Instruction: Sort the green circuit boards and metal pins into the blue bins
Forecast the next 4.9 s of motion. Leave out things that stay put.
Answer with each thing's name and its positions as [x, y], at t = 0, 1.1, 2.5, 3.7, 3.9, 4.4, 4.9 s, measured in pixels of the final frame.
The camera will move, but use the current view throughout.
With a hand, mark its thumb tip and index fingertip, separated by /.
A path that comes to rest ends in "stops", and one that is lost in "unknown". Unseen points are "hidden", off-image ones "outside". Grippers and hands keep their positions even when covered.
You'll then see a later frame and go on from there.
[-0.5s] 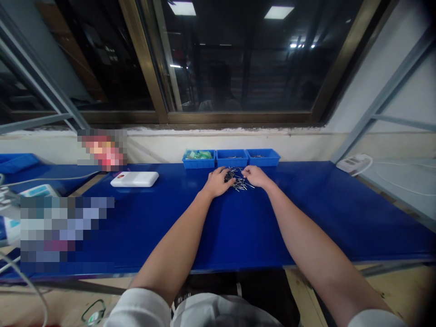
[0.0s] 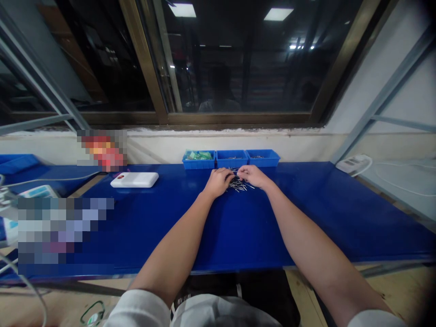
left hand: [233, 176]/[234, 176] [225, 173]/[223, 167] [232, 174]/[230, 175] [224, 173]/[225, 171] [226, 174]/[225, 170] [241, 188]/[229, 173] [239, 183]/[233, 174]
right hand: [237, 174]/[238, 176] [254, 161]/[254, 157] [238, 174]/[237, 176] [262, 158]/[262, 152] [256, 162]/[255, 158] [235, 176]/[236, 176] [238, 175]/[239, 178]

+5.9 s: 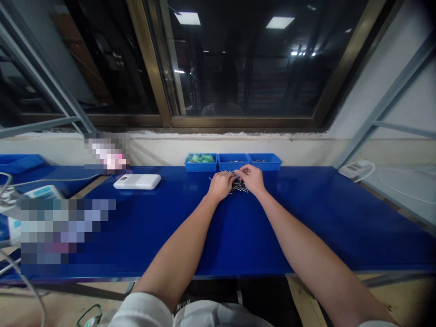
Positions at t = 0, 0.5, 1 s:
thin metal pin: [236, 174] [241, 174] [254, 169]
left hand: [234, 177]/[235, 179] [233, 177]/[232, 173] [228, 175]/[216, 174]
right hand: [236, 170]/[239, 172] [247, 163]/[241, 174] [269, 156]/[256, 166]

